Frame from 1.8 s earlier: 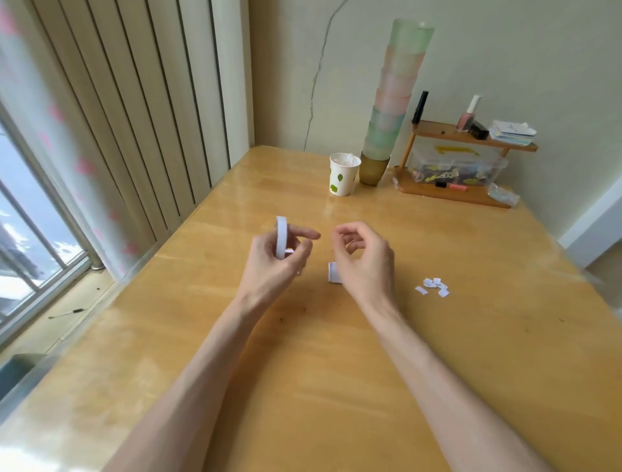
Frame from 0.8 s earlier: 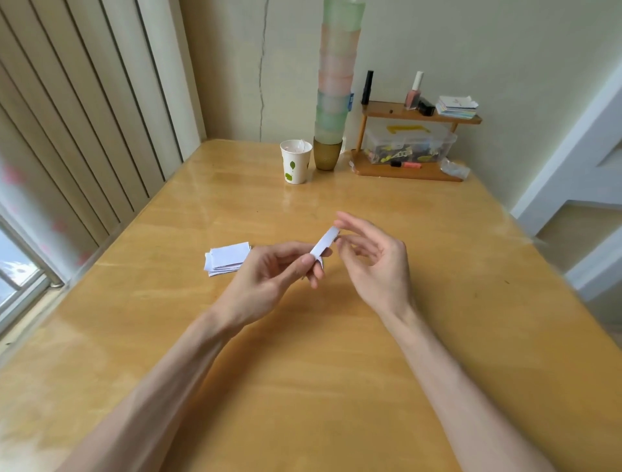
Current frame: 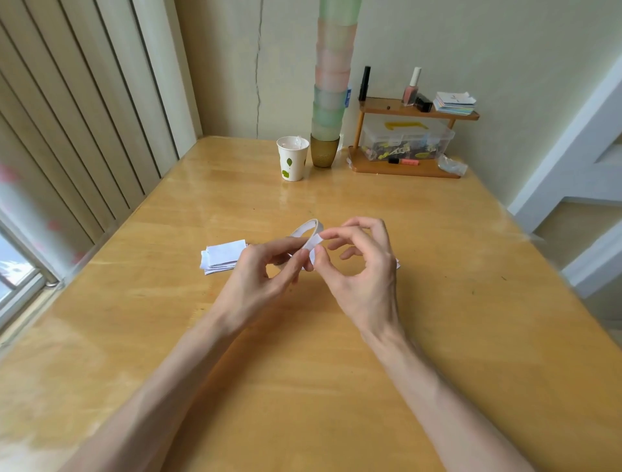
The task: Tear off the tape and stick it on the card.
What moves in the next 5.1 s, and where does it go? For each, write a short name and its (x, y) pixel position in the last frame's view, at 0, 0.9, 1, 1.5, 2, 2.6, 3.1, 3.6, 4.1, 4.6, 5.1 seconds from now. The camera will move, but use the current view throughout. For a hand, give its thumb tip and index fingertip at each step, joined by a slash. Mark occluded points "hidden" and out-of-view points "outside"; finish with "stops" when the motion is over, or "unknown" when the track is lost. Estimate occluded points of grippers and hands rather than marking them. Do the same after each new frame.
white tape roll: (306, 239) (289, 253) (288, 253) (287, 258) (297, 266) (305, 284) (269, 244) (271, 245) (271, 245) (263, 243) (235, 236)
small piece of white tape: hidden hidden hidden hidden (308, 247) (304, 236) (319, 241) (320, 243) (316, 248) (317, 246) (285, 232)
left hand: (305, 251)/(318, 253) (302, 247)/(304, 262) (301, 247)/(305, 262) (302, 251)/(310, 262) (302, 240)/(312, 263) (308, 243)/(306, 282) (302, 237)/(311, 229) (309, 245)/(313, 254) (311, 245)/(313, 259) (307, 244)/(306, 252) (279, 233)/(277, 240)
right hand: (319, 250)/(325, 237) (310, 253)/(312, 236) (311, 251)/(314, 238) (309, 253)/(312, 253) (313, 242)/(314, 243) (309, 251)/(309, 231) (323, 241)/(318, 246) (321, 247)/(320, 248) (324, 252)/(315, 257) (326, 250)/(313, 252) (286, 280)/(282, 230)

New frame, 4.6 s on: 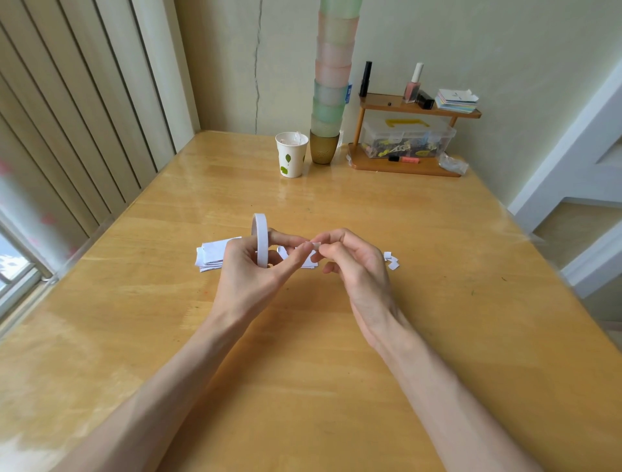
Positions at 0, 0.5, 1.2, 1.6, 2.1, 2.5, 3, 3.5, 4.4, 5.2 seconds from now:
white tape roll: (259, 240) (231, 233) (266, 240) (278, 249) (282, 252) stops
small piece of white tape: (315, 244) (282, 230) (310, 225) (322, 233) (327, 232) (328, 231) (328, 231) (325, 227) stops
left hand: (305, 242)/(303, 250) (276, 230)/(274, 237) (280, 227)/(293, 246) (305, 236)/(324, 236) (308, 242)/(323, 232) (311, 246)/(326, 234) (303, 255)/(328, 236) (299, 255)/(323, 249) (302, 256)/(330, 232) (303, 260)/(315, 272)
right hand: (324, 249)/(311, 250) (282, 279)/(279, 227) (319, 243)/(320, 246) (323, 240)/(323, 241) (329, 242)/(328, 239) (326, 242)/(327, 240) (327, 243)/(328, 240) (331, 236)/(327, 232) stops

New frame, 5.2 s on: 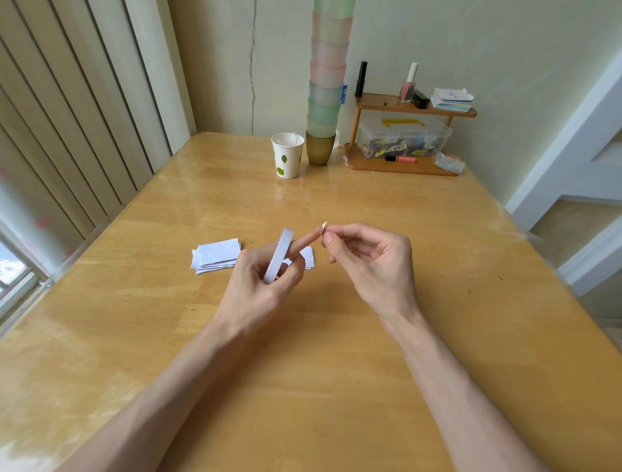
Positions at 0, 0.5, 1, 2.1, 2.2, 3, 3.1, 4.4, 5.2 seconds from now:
small piece of white tape: (324, 226) (327, 228) (327, 229) (327, 230) (328, 229) (328, 231) (327, 230) (318, 243) (320, 241)
left hand: (298, 261)/(310, 274) (304, 263)/(320, 277) (300, 262)/(331, 253) (296, 266)/(322, 258) (298, 265)/(327, 263) (297, 264)/(324, 252) (296, 263)/(327, 249) (295, 256)/(316, 248) (297, 259)/(319, 247)
right hand: (328, 239)/(326, 234) (329, 240)/(327, 237) (326, 243)/(328, 239) (327, 242)/(328, 238) (325, 242)/(327, 239) (329, 242)/(328, 238) (328, 242)/(327, 237) (326, 251)/(324, 252) (326, 250)/(324, 251)

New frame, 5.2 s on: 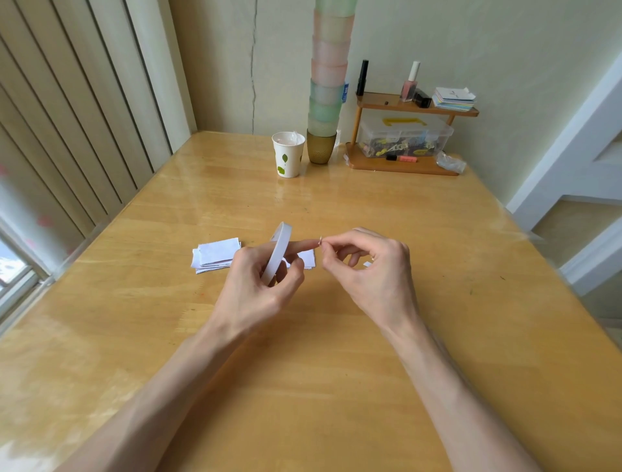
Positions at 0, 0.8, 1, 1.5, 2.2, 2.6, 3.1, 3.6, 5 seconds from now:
right hand: (328, 249)/(325, 251) (328, 249)/(325, 250) (325, 250)/(324, 248) (327, 248)/(323, 249) (325, 247)/(323, 245) (325, 245)/(323, 243) stops

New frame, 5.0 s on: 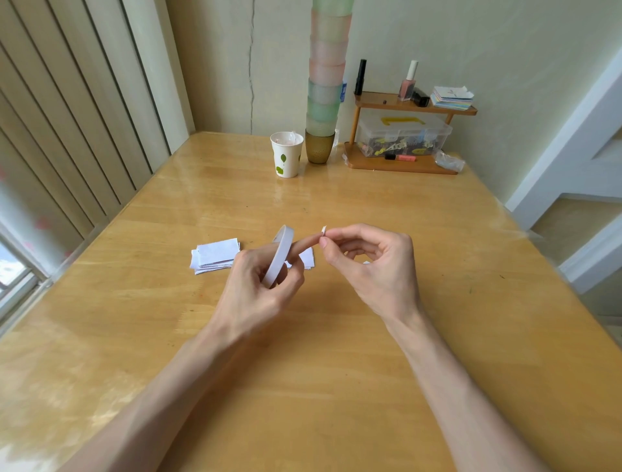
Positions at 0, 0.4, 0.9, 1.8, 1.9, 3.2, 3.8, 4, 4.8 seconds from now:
white tape roll: (278, 256) (272, 251) (275, 253) (275, 253) (275, 253) (280, 256) (280, 256) (280, 257) (270, 246)
left hand: (297, 261)/(323, 244) (299, 254)/(324, 241) (295, 259)/(318, 246) (295, 258)/(317, 248) (295, 258)/(315, 248) (301, 260)/(327, 247) (299, 260)/(325, 246) (301, 260)/(328, 244) (293, 248)/(318, 237)
right hand: (324, 244)/(324, 239) (322, 245)/(321, 241) (324, 251)/(321, 250) (327, 251)/(323, 251) (330, 248)/(327, 247) (327, 255)/(333, 254) (326, 249)/(331, 248) (325, 255)/(329, 254) (321, 248)/(326, 243)

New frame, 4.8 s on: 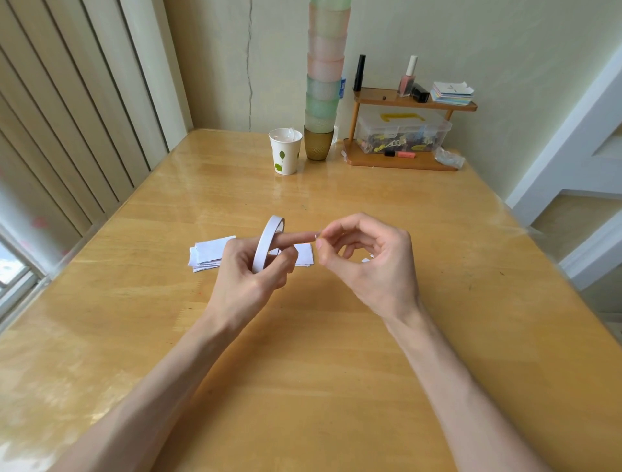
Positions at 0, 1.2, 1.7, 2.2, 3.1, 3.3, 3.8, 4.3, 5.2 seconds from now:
white tape roll: (268, 243) (257, 239) (272, 250) (277, 252) stops
small piece of white tape: (317, 236) (306, 229) (322, 231) (325, 224) (327, 224) (327, 224) (326, 224) (326, 227) (323, 234)
left hand: (291, 246)/(317, 234) (290, 242)/(303, 236) (300, 254)/(320, 235) (302, 257)/(324, 230) (302, 258)/(325, 229) (301, 259)/(325, 228) (303, 258)/(327, 227) (300, 259)/(325, 230) (306, 259)/(324, 241)

